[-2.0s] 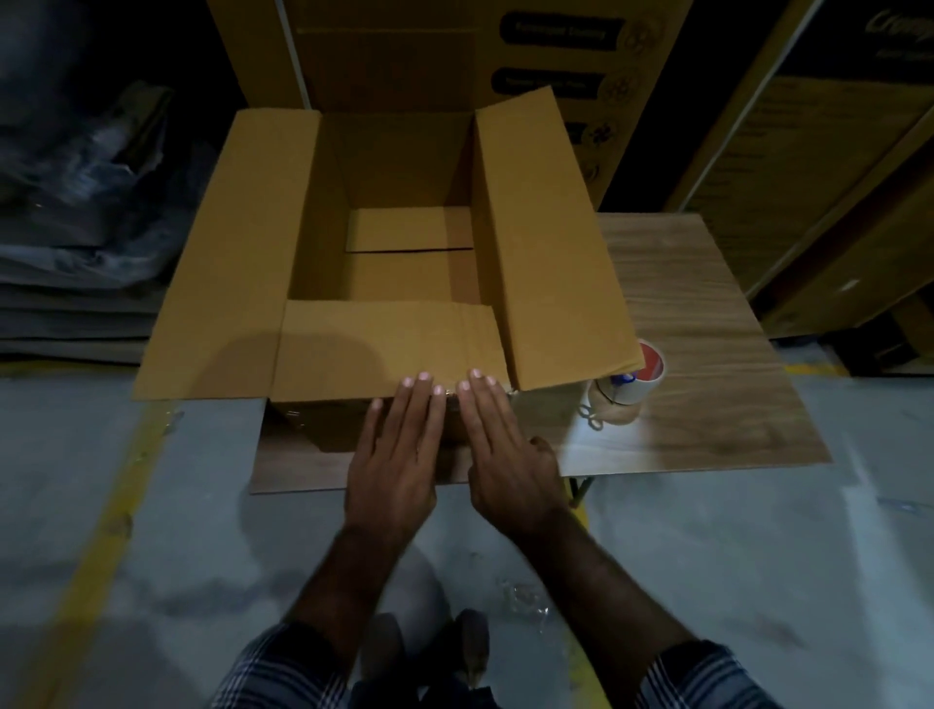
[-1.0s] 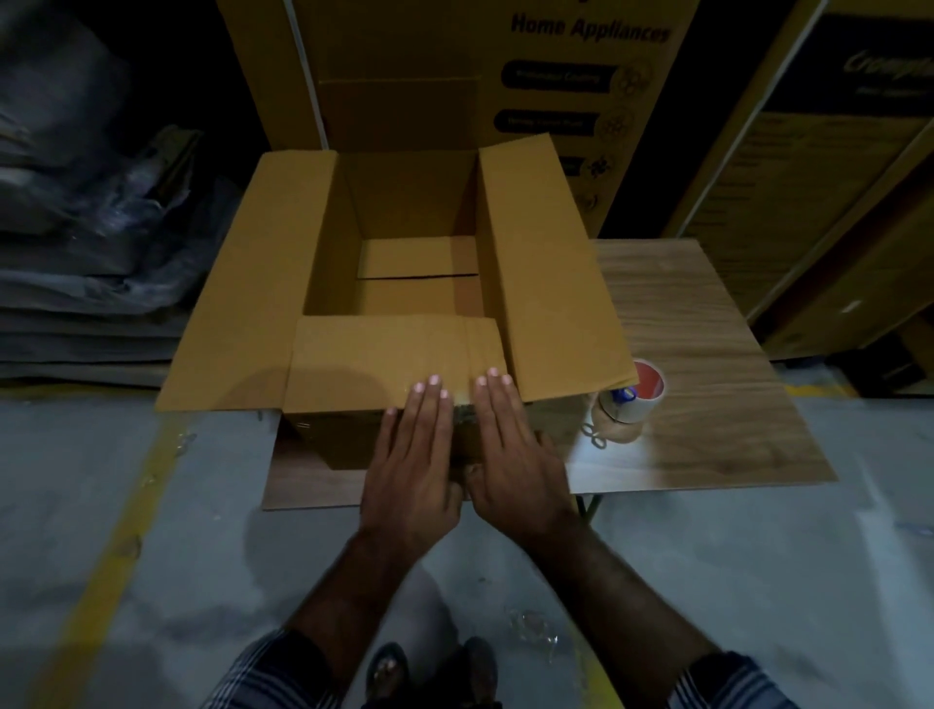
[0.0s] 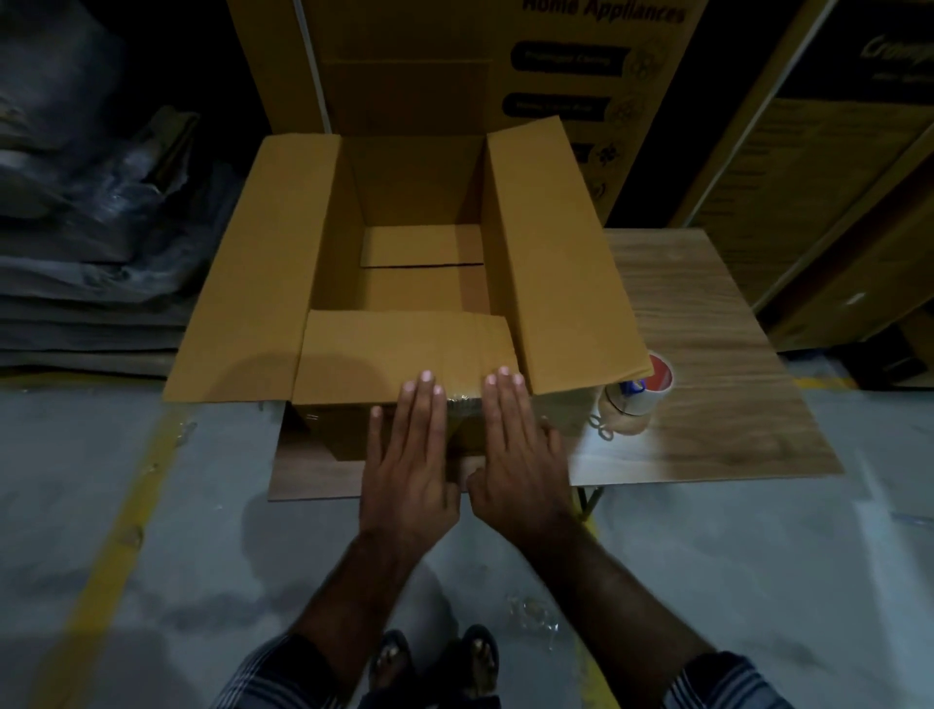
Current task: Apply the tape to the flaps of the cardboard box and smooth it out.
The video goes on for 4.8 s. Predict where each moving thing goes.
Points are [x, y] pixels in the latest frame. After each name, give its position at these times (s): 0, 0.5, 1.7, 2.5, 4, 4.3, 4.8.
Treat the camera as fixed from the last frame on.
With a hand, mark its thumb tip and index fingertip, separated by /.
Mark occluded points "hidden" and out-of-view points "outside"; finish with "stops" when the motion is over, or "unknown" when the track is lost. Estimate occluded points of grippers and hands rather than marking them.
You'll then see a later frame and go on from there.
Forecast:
left hand: [466, 468]/[434, 389] [461, 482]/[443, 396] [440, 406]/[446, 418] [447, 461]/[447, 393] [427, 446]/[421, 385] [435, 422]/[444, 386] [408, 406]/[425, 383]
right hand: [474, 459]/[494, 382] [457, 465]/[474, 394] [506, 398]/[483, 409] [487, 443]/[485, 391] [484, 427]/[479, 382] [479, 417]/[469, 388] [501, 407]/[487, 379]

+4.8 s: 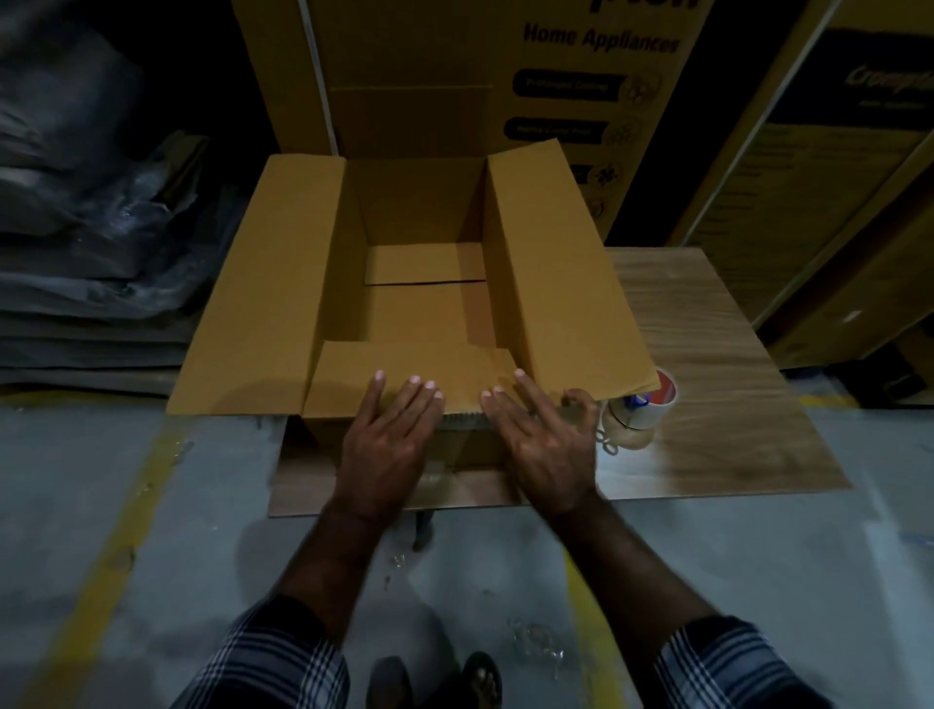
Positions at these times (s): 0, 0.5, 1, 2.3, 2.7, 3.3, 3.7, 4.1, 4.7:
left hand: [415, 415]/[431, 392] [393, 420]/[398, 388] [416, 412]/[433, 388] [432, 481]/[437, 409] [455, 531]/[455, 452] [461, 480]/[484, 408] [440, 522]/[456, 445] [451, 433]/[456, 386] [415, 420]/[438, 390]
right hand: [507, 416]/[493, 389] [539, 426]/[529, 384] [495, 412]/[477, 384] [476, 457]/[470, 410] [499, 518]/[498, 450] [484, 458]/[516, 406] [503, 494]/[516, 429] [477, 409]/[476, 379] [530, 409]/[516, 383]

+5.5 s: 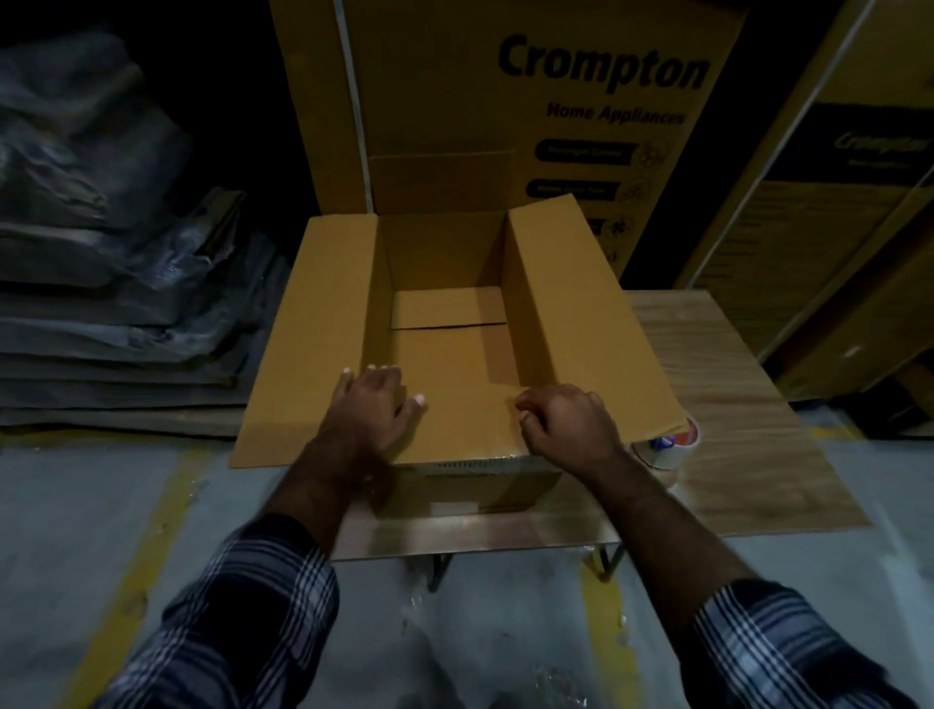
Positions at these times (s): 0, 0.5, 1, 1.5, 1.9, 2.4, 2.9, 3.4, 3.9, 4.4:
open cardboard box: [451, 344] [445, 347] [453, 376] [458, 373] [455, 364] [452, 370] [454, 360] [451, 347] stops
left hand: [425, 392]/[397, 369] [398, 350]/[389, 346] [348, 405]/[354, 439] [355, 565]/[353, 514] [358, 567]/[362, 507] [300, 558]/[334, 530] [341, 427]/[332, 429] [367, 406]/[359, 402] [478, 525]/[468, 453] [395, 540]/[391, 460]
right hand: [527, 414]/[521, 404] [550, 386]/[552, 358] [600, 415]/[584, 450] [578, 558]/[568, 522] [568, 553]/[559, 505] [591, 528]/[574, 508] [587, 417]/[581, 420] [548, 411]/[550, 390] [473, 515]/[483, 457] [547, 533]/[560, 451]

